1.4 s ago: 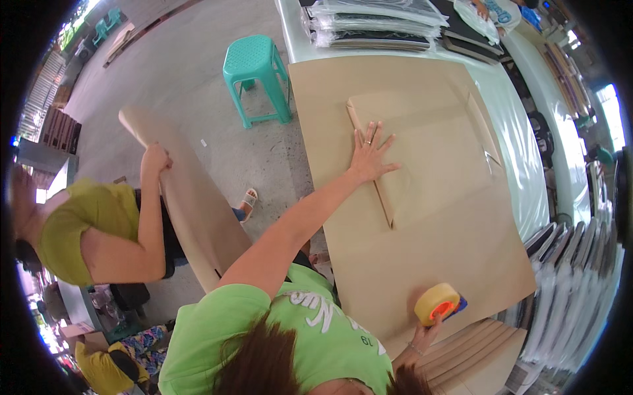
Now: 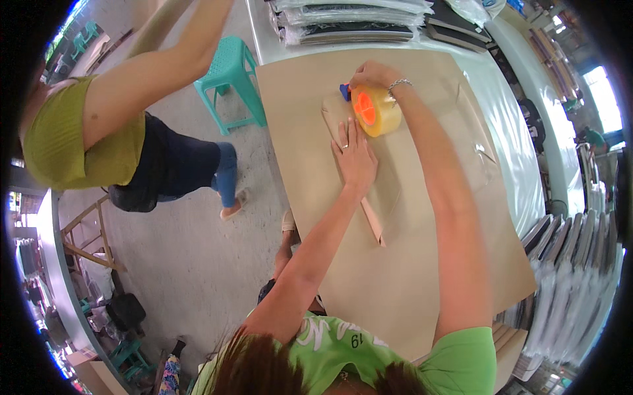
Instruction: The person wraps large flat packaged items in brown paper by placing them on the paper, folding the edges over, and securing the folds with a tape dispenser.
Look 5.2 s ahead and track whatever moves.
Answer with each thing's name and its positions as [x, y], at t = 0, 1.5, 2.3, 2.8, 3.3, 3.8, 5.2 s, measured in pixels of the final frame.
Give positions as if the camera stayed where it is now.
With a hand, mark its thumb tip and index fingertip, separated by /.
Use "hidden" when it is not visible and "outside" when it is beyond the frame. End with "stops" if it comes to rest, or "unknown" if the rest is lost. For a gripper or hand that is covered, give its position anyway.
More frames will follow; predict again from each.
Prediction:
tape dispenser with clear tape roll: [373, 109] [379, 133] [412, 217] [420, 266] [422, 267] [419, 269] [428, 309]
flat package wrapped in brown paper: [410, 168] [410, 168] [410, 168] [410, 168] [410, 168] [410, 168] [413, 145]
left hand: [364, 143]/[354, 122] [357, 136]/[347, 118] [376, 183]/[357, 163] [374, 180]/[355, 161] [375, 179]/[356, 160] [374, 181]/[357, 161] [338, 109]/[343, 97]
right hand: [352, 89]/[354, 84] [363, 108]/[366, 108] [403, 194]/[401, 185] [418, 268]/[422, 250] [417, 275]/[422, 254] [418, 272]/[419, 253] [410, 279]/[423, 276]

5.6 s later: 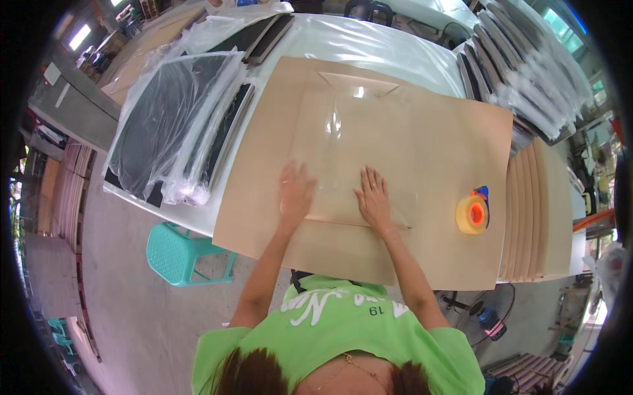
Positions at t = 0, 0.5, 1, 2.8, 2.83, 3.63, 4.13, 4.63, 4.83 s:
flat package wrapped in brown paper: [354, 148] [350, 153] [349, 153] [370, 112] [375, 108] [471, 203] [579, 233] [553, 219] [552, 219]
left hand: [313, 180]/[303, 165] [333, 101]/[326, 89] [332, 97]/[323, 83] [259, 94]/[249, 74] [258, 97]/[251, 78] [349, 216]/[341, 176] [557, 218]/[545, 203] [556, 195]/[543, 179] [552, 193]/[539, 177]
right hand: [358, 190]/[366, 170] [365, 97]/[376, 89] [362, 99]/[373, 88] [515, 185]/[515, 165] [494, 174]/[497, 154] [495, 285]/[500, 271] unknown

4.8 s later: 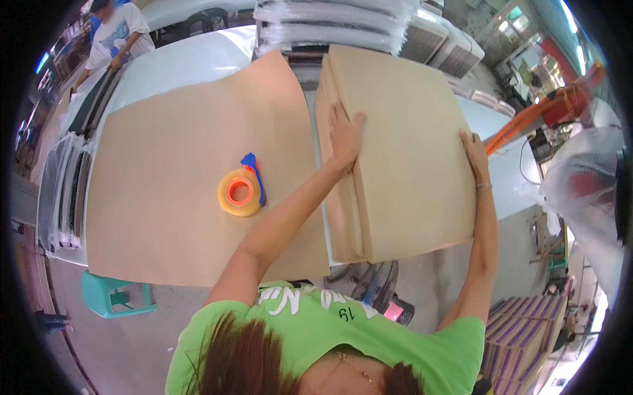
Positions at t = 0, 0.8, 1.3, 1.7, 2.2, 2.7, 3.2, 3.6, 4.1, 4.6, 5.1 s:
flat package wrapped in brown paper: [405, 150] [390, 157] [397, 160] [390, 160] [385, 160] [385, 170] [406, 165] [407, 156] [403, 137] [380, 77] [380, 77]
left hand: [362, 112]/[337, 102] [347, 103]/[333, 91] [339, 99]/[341, 93] [328, 56]/[335, 65] [329, 46]/[342, 53] [330, 46]/[337, 47] [334, 106]/[344, 99] [360, 184]/[340, 157] [356, 193]/[344, 165] [103, 240]/[93, 232] [63, 243]/[53, 230]
right hand: [460, 129]/[469, 133] [453, 125]/[464, 130] [459, 148]/[469, 139] [493, 213]/[485, 205] [493, 215]/[486, 205] [491, 222]/[484, 213] [492, 223]/[486, 215] [490, 221]/[486, 212] [459, 202]/[467, 195] [265, 158]/[278, 137] [88, 235]/[85, 229]

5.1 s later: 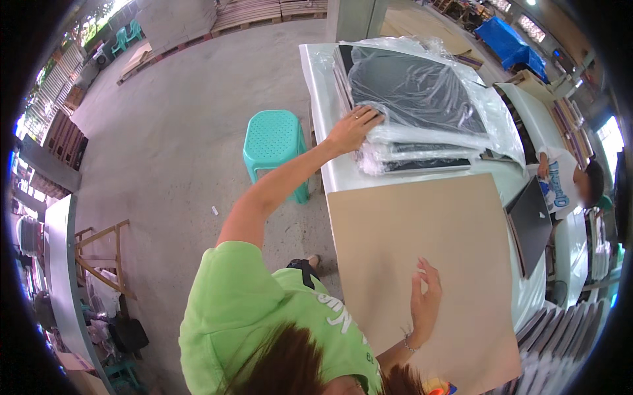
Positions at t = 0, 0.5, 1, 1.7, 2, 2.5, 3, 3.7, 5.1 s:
black panel in plastic wrap: [415, 94] [420, 93] [402, 135] [390, 200] [407, 243] [498, 310] [494, 318] [499, 311] [444, 309]
left hand: [361, 132]/[381, 116] [366, 121]/[390, 111] [382, 212]/[404, 200] [365, 144]/[358, 146] [386, 212]/[377, 181] [461, 295]/[481, 248] [577, 270]/[579, 240] [456, 274]/[458, 249] [432, 267]/[427, 262]
right hand: [418, 276]/[422, 261] [393, 188]/[387, 181] [455, 188]/[434, 180] [416, 262]/[405, 259] [431, 312]/[425, 309] [500, 353]/[506, 349] [544, 366]/[553, 359] [451, 375]/[459, 374] [439, 353]/[430, 355]

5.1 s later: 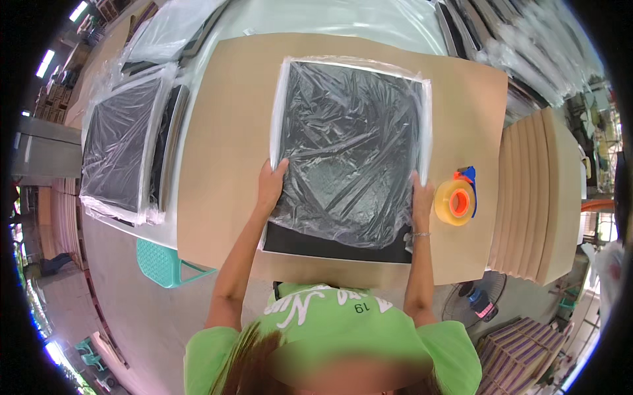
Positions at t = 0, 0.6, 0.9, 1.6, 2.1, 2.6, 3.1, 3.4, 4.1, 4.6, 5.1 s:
tape dispenser with clear tape roll: [457, 199] [457, 199] [457, 199] [457, 199] [457, 199] [453, 200] [485, 209] [532, 253] [475, 225] stops
black panel in plastic wrap: [348, 160] [349, 165] [349, 160] [348, 157] [337, 160] [357, 159] [357, 159] [357, 159] [357, 159] [357, 159] [323, 152]
large brown paper sheet: [341, 163] [341, 163] [341, 163] [341, 163] [341, 163] [341, 163] [341, 163] [372, 160] [393, 159] [432, 158] [390, 173]
left hand: [282, 164]/[280, 164] [291, 149]/[285, 147] [292, 140]/[285, 143] [288, 141]/[282, 136] [271, 144]/[256, 140] [448, 280]/[451, 274] [454, 271]/[452, 267] [461, 266]/[456, 263] [425, 261]/[418, 253] [430, 292]/[433, 285] [298, 149]/[279, 127]
right hand: [411, 179]/[412, 185] [418, 158]/[418, 164] [416, 153]/[418, 158] [411, 149]/[419, 154] [399, 151]/[404, 159] [449, 177]/[469, 172] [486, 211]/[494, 197] [531, 253]/[540, 238] [477, 227]/[490, 217] [505, 141]/[507, 142] [360, 142]/[368, 134]

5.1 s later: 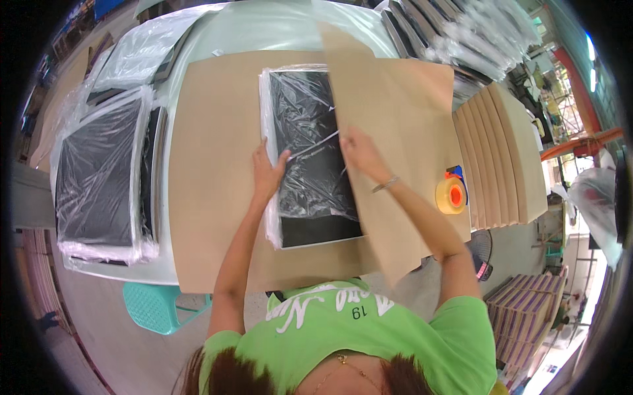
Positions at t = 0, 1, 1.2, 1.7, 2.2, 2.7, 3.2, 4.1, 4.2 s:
black panel in plastic wrap: [309, 156] [280, 160] stops
large brown paper sheet: [361, 173] [327, 181] [318, 175] [299, 185] [291, 185] [310, 164] [324, 158] [323, 164] [322, 164]
left hand: [289, 155]/[266, 137] [309, 150]/[289, 133] [308, 150]/[288, 132] [295, 158]/[279, 144] [291, 163]/[278, 148] [209, 174]/[185, 174] [175, 194]/[168, 196] [183, 195]/[168, 190] [182, 195]/[168, 190]
right hand: [344, 141]/[348, 133] [309, 171]/[311, 154] [319, 174]/[317, 164] [402, 209]/[401, 196] [364, 96]/[366, 83] [346, 139]/[340, 123] stops

